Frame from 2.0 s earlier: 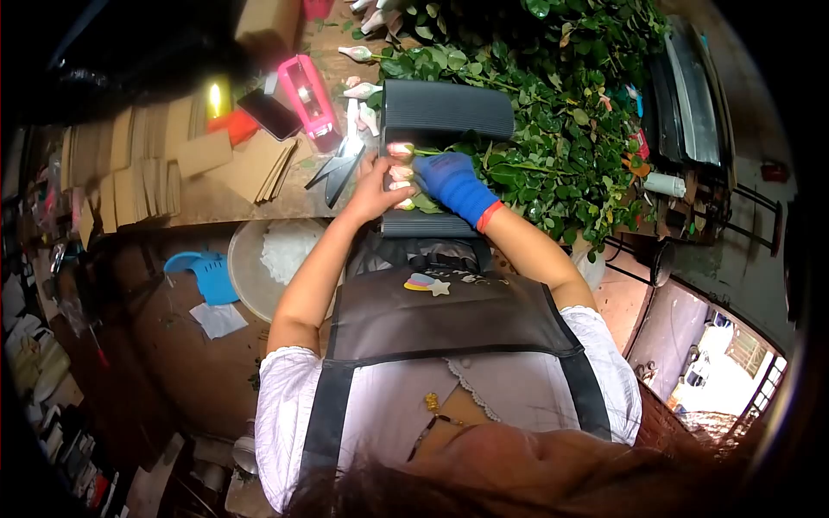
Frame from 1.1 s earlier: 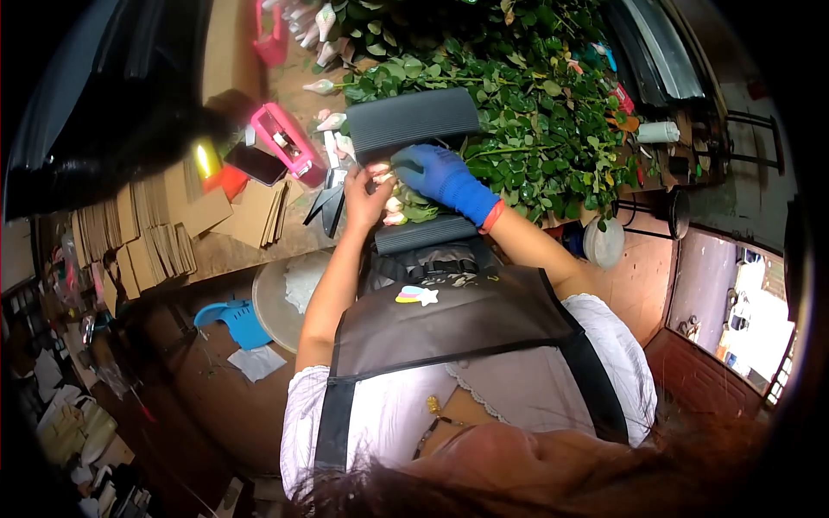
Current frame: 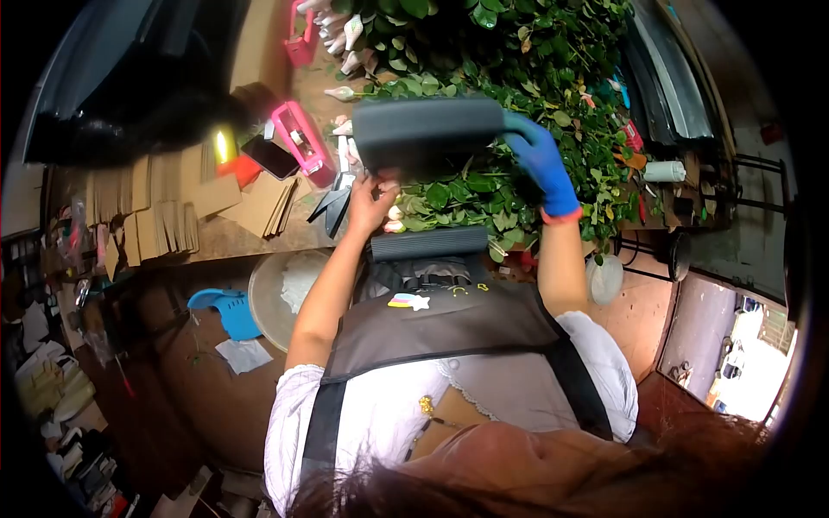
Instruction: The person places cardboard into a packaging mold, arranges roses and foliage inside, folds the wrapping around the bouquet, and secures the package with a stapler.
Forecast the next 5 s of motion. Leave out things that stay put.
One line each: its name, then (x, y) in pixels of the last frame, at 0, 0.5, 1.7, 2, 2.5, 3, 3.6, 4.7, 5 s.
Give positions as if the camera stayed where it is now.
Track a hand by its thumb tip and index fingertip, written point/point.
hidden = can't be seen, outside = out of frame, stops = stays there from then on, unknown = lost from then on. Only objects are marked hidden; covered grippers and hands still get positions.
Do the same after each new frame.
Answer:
dark gray corrugated wrapping sheet: (427, 140) (413, 201) (437, 205) (437, 202) (429, 188) (427, 162) (425, 165) (439, 192) (439, 192)
brown cardboard piece: hidden hidden hidden hidden (247, 210) (225, 224) (267, 198) (407, 195) (411, 192)
left hand: (396, 191)/(388, 177) (384, 205)/(378, 198) (424, 225)/(431, 183) (425, 223)/(431, 181) (419, 225)/(428, 182) (420, 211)/(423, 175) (422, 223)/(421, 177) (402, 215)/(403, 209) (404, 213)/(405, 208)
right hand: (507, 136)/(493, 118) (438, 215)/(429, 191) (601, 154)/(599, 136) (592, 183)/(589, 165) (449, 255)/(436, 216) (269, 223)/(250, 214) (300, 199)/(289, 182) (451, 91)/(445, 66) outside

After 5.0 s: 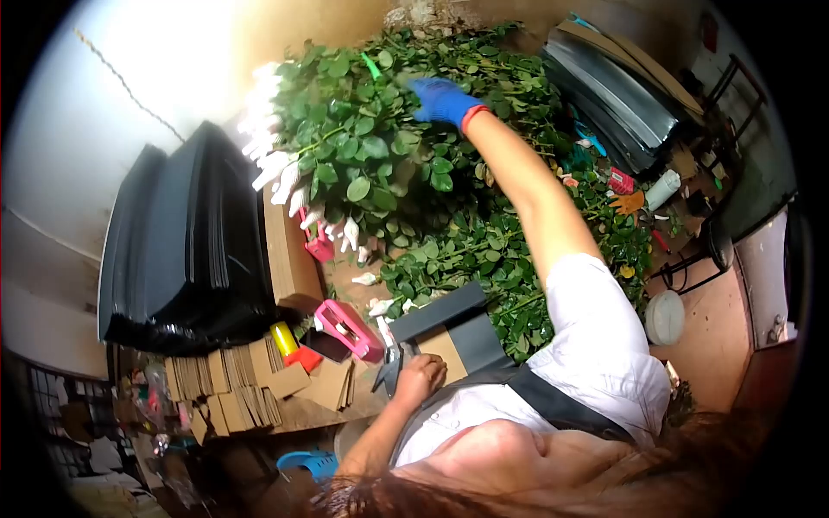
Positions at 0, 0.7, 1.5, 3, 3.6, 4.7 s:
leafy rose stem: (408, 93) (460, 187) (499, 234) (523, 347) (523, 352) hidden
leafy rose stem: hidden hidden hidden (508, 274) (525, 325) (522, 339)
left hand: (443, 371)/(442, 366) (443, 371)/(444, 367) (443, 372)/(443, 366) (448, 383)/(445, 369) (450, 384)/(440, 358) (446, 368)/(439, 347)
right hand: (414, 108)/(406, 79) (490, 214)/(481, 201) (550, 230)/(533, 213) (547, 269)/(524, 258) (561, 311)/(549, 307) (556, 304)/(539, 301)

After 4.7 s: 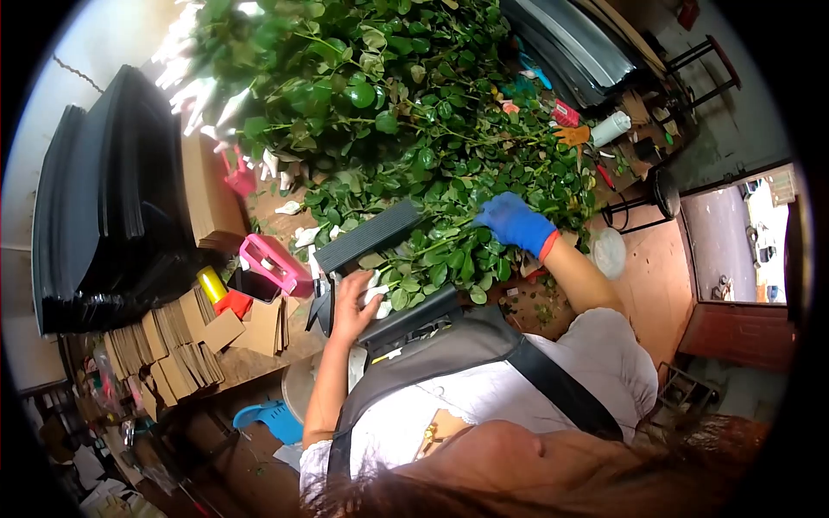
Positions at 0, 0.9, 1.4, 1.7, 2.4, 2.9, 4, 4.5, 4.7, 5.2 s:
leafy rose stem: hidden hidden hidden (347, 79) (432, 165) stops
leafy rose stem: hidden hidden hidden hidden (342, 74) (357, 57) (455, 222) (440, 228) stops
left hand: (380, 297)/(370, 274) (374, 282)/(355, 268) (376, 284)/(356, 264) (377, 285)/(361, 263) (378, 284)/(360, 264) (377, 285)/(360, 263) (375, 285)/(361, 264) (366, 280)/(352, 270) (352, 273)/(347, 280) (341, 283)/(340, 293)
right hand: (496, 227)/(477, 223) (492, 212)/(475, 205) (421, 154)/(415, 120) (371, 110)/(371, 96) (379, 84)/(371, 75) (380, 54)/(379, 44) (500, 204)/(488, 186) (382, 256)/(388, 246) (382, 256)/(389, 248) (380, 263)/(385, 249)

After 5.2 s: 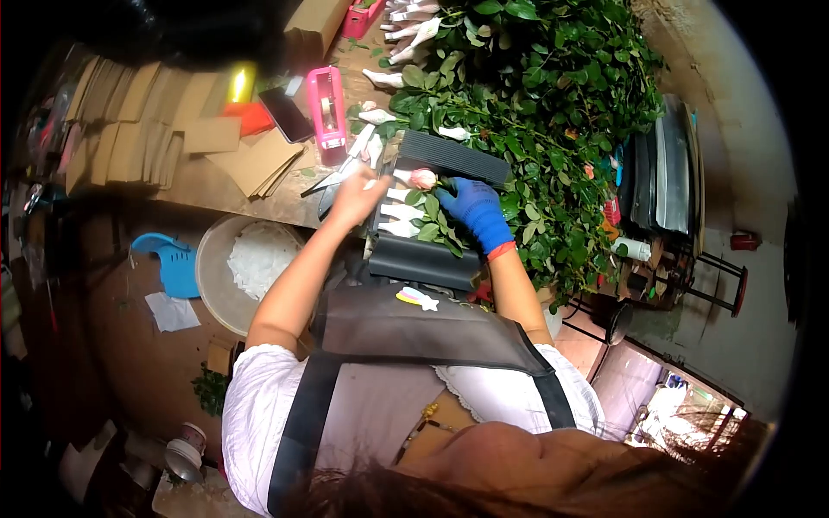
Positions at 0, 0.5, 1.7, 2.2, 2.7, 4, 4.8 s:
leafy rose stem: (505, 207) (504, 207) (492, 214) (483, 201) stops
white mesh bud sleeves: (399, 176) (398, 178) (369, 209) (374, 223) (277, 282) hidden hidden
left hand: (384, 179)/(371, 186) (384, 173)/(385, 183) (381, 198)/(370, 211) (398, 220)/(381, 224) (289, 258)/(275, 247) (407, 219)/(405, 184) (420, 193)/(405, 174)
right hand: (436, 191)/(443, 184) (433, 190)/(445, 186) (431, 212)/(441, 181) (428, 236)/(428, 228) (424, 230)/(426, 231) (416, 211)/(425, 206) (425, 199)/(429, 190)

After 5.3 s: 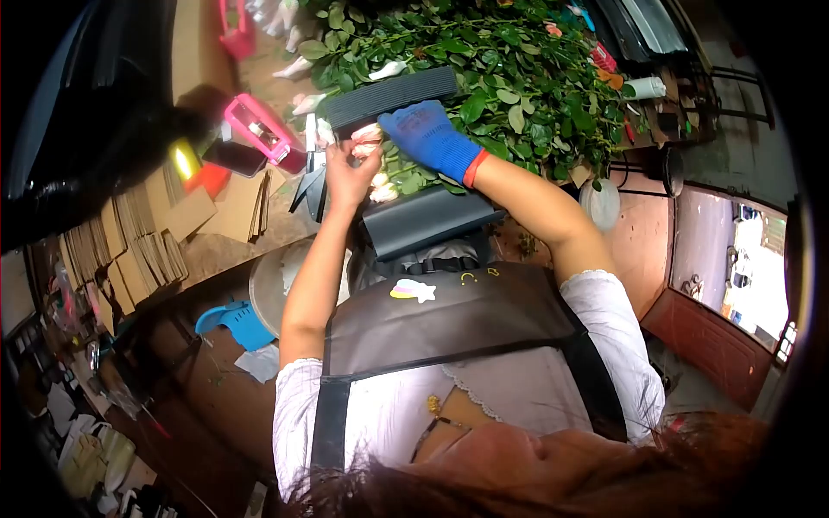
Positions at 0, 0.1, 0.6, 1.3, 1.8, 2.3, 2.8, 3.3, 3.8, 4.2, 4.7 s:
dark gray corrugated wrapping sheet: (421, 205) (421, 205) (421, 205) (411, 154) (403, 165) (380, 132) (400, 135) (405, 119) (417, 135) stops
brown cardboard piece: hidden hidden hidden (237, 210) (237, 210) (237, 210) (235, 223) (365, 167) (387, 158) stops
left hand: (379, 152)/(360, 146) (381, 154)/(362, 150) (380, 155)/(363, 149) (372, 150)/(374, 140) (387, 170)/(383, 145) (405, 175)/(403, 132) (402, 159)/(402, 126) (409, 170)/(404, 128) (357, 178)/(352, 150) (386, 178)/(384, 171) (387, 177)/(386, 168)
right hand: (395, 134)/(396, 126) (393, 136)/(391, 128) (381, 141)/(381, 134) (485, 190)/(462, 173) (403, 168)/(397, 140) (381, 191)/(377, 176) (252, 216)/(246, 216) (382, 163)/(385, 157) (403, 159)/(420, 160) (430, 132)/(429, 126) (470, 32)/(470, 21)

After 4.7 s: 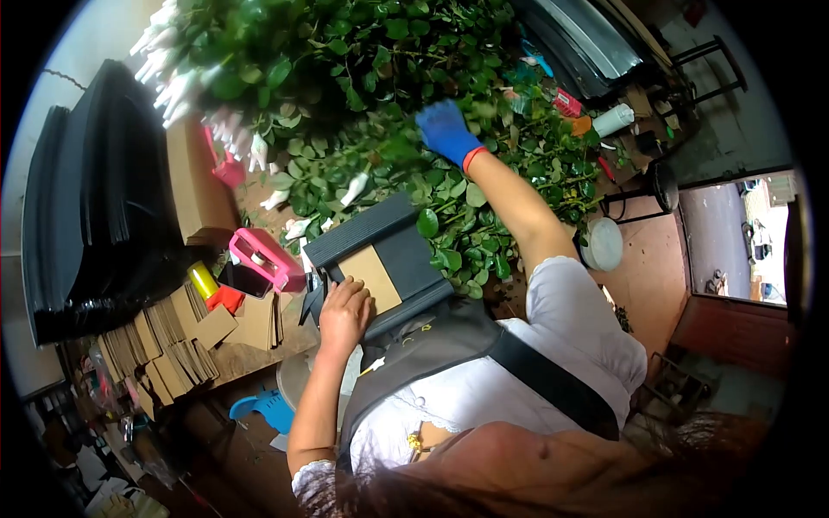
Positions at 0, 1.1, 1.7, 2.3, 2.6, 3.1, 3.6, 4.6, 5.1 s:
leafy rose stem: hidden (407, 126) (457, 261) (476, 263) (476, 262) (474, 254) (462, 260) (459, 287) (461, 281)
leafy rose stem: hidden hidden hidden hidden (417, 143) (417, 169) (407, 190) hidden hidden
leafy rose stem: hidden hidden hidden hidden hidden hidden (368, 146) (446, 256) (451, 249)
left hand: (367, 299)/(365, 292) (365, 301)/(363, 294) (376, 316)/(335, 269) (376, 317)/(366, 305) (379, 316)/(376, 301) (379, 314)/(374, 299) (377, 315)/(374, 298) (368, 306)/(360, 292) (376, 300)/(358, 303)
right hand: (425, 133)/(423, 120) (431, 115)/(422, 104) (538, 227)/(529, 213) (475, 169)/(470, 154) (413, 132)/(410, 121) (419, 169)/(417, 163) (390, 139)/(382, 134) (405, 155)/(396, 146) (417, 164)/(406, 159)

